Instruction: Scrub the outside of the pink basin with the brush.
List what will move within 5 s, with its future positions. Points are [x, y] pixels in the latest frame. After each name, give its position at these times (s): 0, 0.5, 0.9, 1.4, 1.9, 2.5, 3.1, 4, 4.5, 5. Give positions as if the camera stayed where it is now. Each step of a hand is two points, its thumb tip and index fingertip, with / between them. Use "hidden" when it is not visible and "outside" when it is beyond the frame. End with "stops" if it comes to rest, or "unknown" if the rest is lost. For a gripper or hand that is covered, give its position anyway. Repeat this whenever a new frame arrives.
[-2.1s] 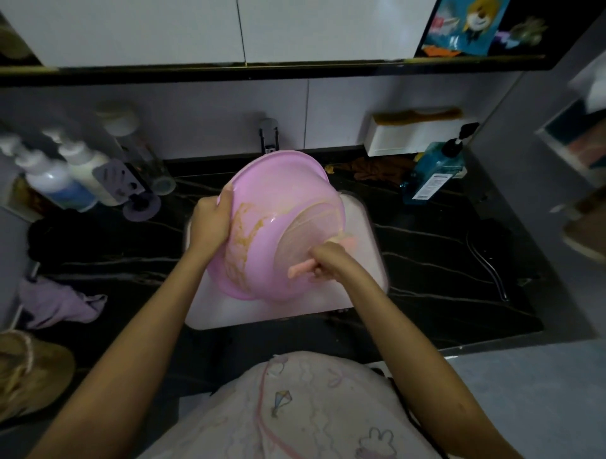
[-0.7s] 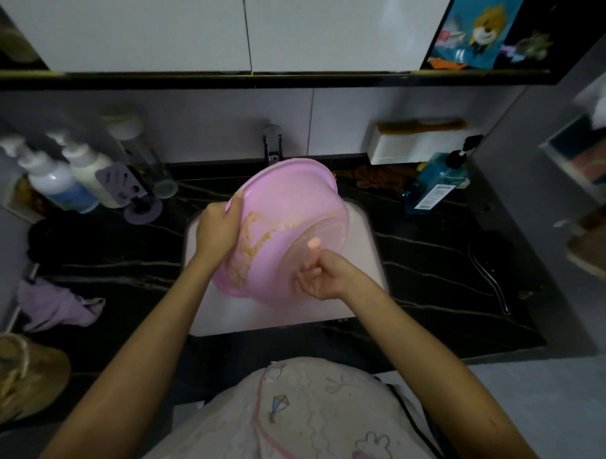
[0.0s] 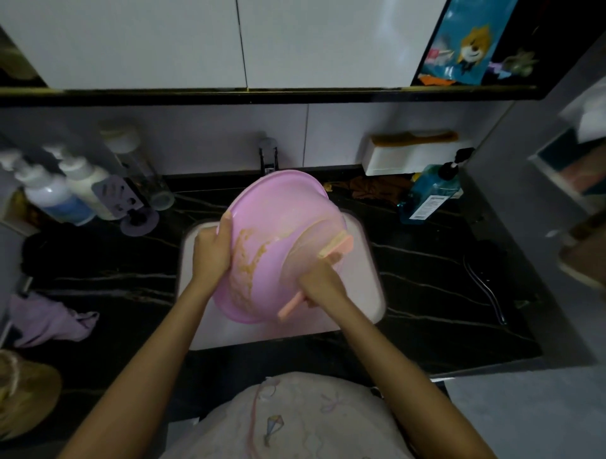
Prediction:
peach long-handled scrub brush: [317, 273] [309, 265] [325, 266] [315, 272] [315, 250] [297, 263] [316, 255] [326, 256] [331, 262] [293, 289]
left hand: [225, 212]/[227, 245] [216, 218]/[224, 246] [223, 221]/[230, 252] [215, 221]/[224, 250] [220, 238]/[224, 249] [225, 224]/[232, 245] [242, 203]/[239, 230] [237, 202]/[236, 230] [238, 206]/[237, 235] [230, 205]/[229, 234]
right hand: [304, 276]/[321, 257] [302, 275]/[329, 231] [311, 271]/[347, 233] [312, 288]/[322, 239] [327, 264]/[318, 219] [296, 264]/[289, 226] [318, 254]/[304, 225] [325, 246]/[335, 226] [326, 252]/[349, 231] [278, 282]/[284, 258]

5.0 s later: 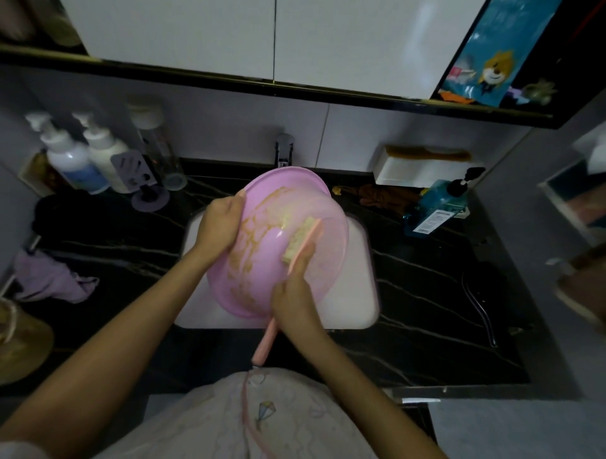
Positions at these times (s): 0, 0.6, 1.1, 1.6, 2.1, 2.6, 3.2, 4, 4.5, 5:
pink plastic basin: [278, 243] [279, 244] [283, 247] [288, 243] [293, 242] [300, 243] [297, 238] [284, 229] stops
peach long-handled scrub brush: [291, 281] [338, 262] [314, 235] [353, 226] [340, 239] [367, 237] [363, 236] [307, 247] [357, 250] [309, 245]
left hand: [241, 191]/[236, 219] [241, 201]/[240, 219] [237, 229]/[242, 249] [256, 208]/[262, 228] [274, 204]/[273, 224] [285, 199]/[272, 223] [304, 178]/[284, 202] [297, 165]/[275, 186] stops
right hand: [277, 272]/[285, 250] [332, 264]/[352, 229] [307, 231]/[303, 203] [347, 213]/[342, 195] [333, 224]/[342, 207] [360, 232]/[367, 227] [358, 221]/[367, 205] [305, 246]/[315, 213] [359, 229]/[372, 218] [308, 246]/[317, 210]

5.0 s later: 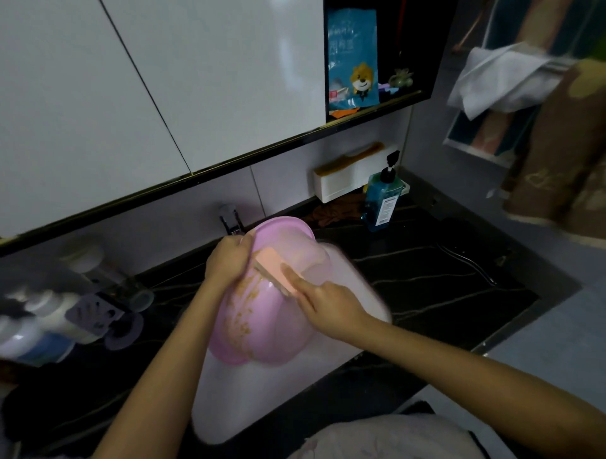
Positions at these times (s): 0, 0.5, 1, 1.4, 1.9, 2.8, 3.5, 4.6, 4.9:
peach long-handled scrub brush: [297, 292] [312, 256] [302, 279] [326, 266] [312, 278] [339, 280] [328, 286] [284, 286] [310, 280]
left hand: [250, 227]/[243, 256] [231, 258]/[238, 263] [235, 267]/[233, 298] [247, 259]/[241, 290] [243, 255]/[236, 286] [242, 255]/[233, 285] [240, 254]/[232, 285] [232, 256]/[226, 285] [223, 274]/[217, 288]
right hand: [297, 292]/[287, 257] [305, 250]/[299, 223] [294, 275]/[281, 246] [320, 258]/[306, 237] [306, 277]/[297, 247] [332, 269]/[339, 244] [325, 283]/[325, 248] [288, 299]/[280, 251] [298, 277]/[298, 242]

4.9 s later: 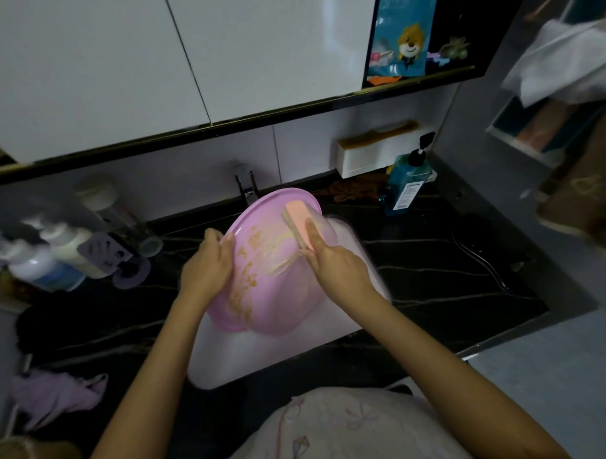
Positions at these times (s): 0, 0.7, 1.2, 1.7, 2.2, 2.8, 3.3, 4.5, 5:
pink plastic basin: [273, 262] [276, 266] [287, 261] [285, 264] [296, 264] [301, 268] [310, 267] [285, 259] [280, 260]
peach long-handled scrub brush: [316, 253] [294, 260] [355, 231] [355, 243] [358, 234] [331, 230] [334, 217] [357, 249] [339, 259]
left hand: [231, 233]/[223, 246] [234, 238]/[239, 259] [248, 227]/[245, 255] [242, 231]/[243, 254] [261, 230]/[261, 253] [275, 241]/[273, 258] [282, 241]/[281, 254] [247, 222]/[242, 251] [245, 218]/[240, 248]
right hand: [306, 248]/[310, 212] [287, 253]/[277, 223] [344, 216]/[336, 206] [341, 234]/[330, 219] [344, 224]/[347, 220] [324, 218]/[323, 218] [321, 212]/[324, 215] [350, 241]/[344, 220] [333, 255]/[334, 236]

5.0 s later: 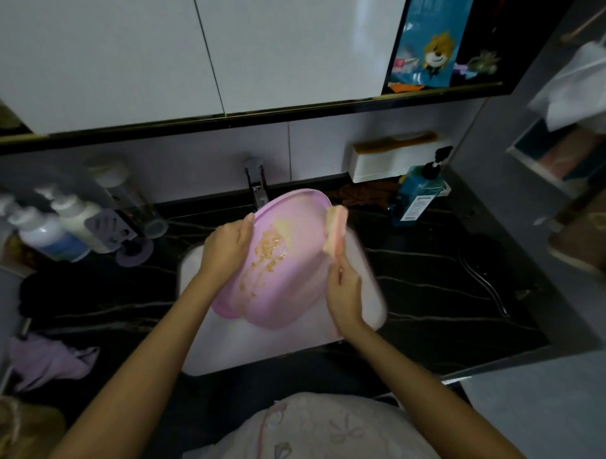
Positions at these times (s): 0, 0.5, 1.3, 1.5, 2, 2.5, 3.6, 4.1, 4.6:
pink plastic basin: [278, 259] [286, 259] [281, 265] [280, 263] [279, 258] [280, 261] [285, 259] [289, 262] [290, 263]
peach long-handled scrub brush: [338, 265] [306, 264] [358, 245] [340, 244] [350, 248] [334, 246] [332, 255] [317, 277] [345, 246]
left hand: [249, 214]/[241, 243] [260, 210]/[253, 238] [231, 250]/[234, 264] [242, 233]/[239, 249] [240, 222]/[241, 240] [249, 222]/[249, 238] [253, 222]/[254, 237] [261, 222]/[260, 241] [267, 226]/[268, 245]
right hand: [333, 261]/[336, 241] [302, 263]/[300, 229] [350, 231]/[341, 246] [328, 234]/[319, 236] [343, 248]/[335, 229] [327, 250]/[324, 225] [328, 257]/[337, 229] [308, 273]/[317, 234] [341, 242]/[353, 225]

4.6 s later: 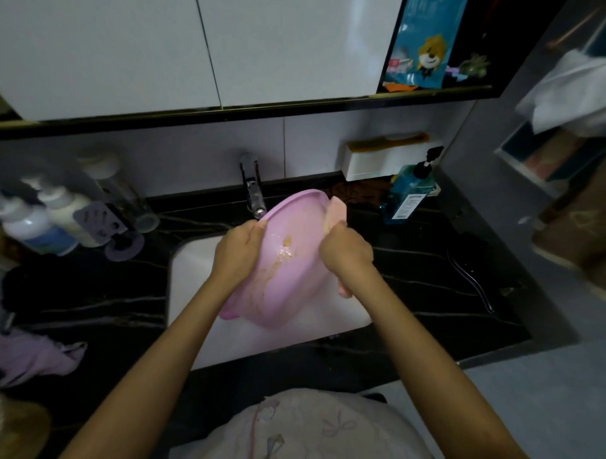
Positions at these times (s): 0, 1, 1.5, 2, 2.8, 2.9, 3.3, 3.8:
peach long-handled scrub brush: [338, 242] [334, 229] [324, 231] [299, 268] [315, 254] [329, 243] [305, 268] [352, 232]
left hand: [261, 221]/[262, 240] [268, 227]/[264, 243] [274, 230]/[272, 241] [263, 231]/[260, 243] [238, 247]/[240, 250] [227, 270]/[229, 280] [230, 235]/[235, 252] [241, 229]/[245, 244]
right hand: [334, 239]/[346, 222] [325, 222]/[329, 225] [320, 218]/[325, 218] [293, 247]/[291, 246] [312, 251]/[305, 223] [325, 245]/[319, 217] [304, 270]/[295, 241] [345, 225]/[340, 212]

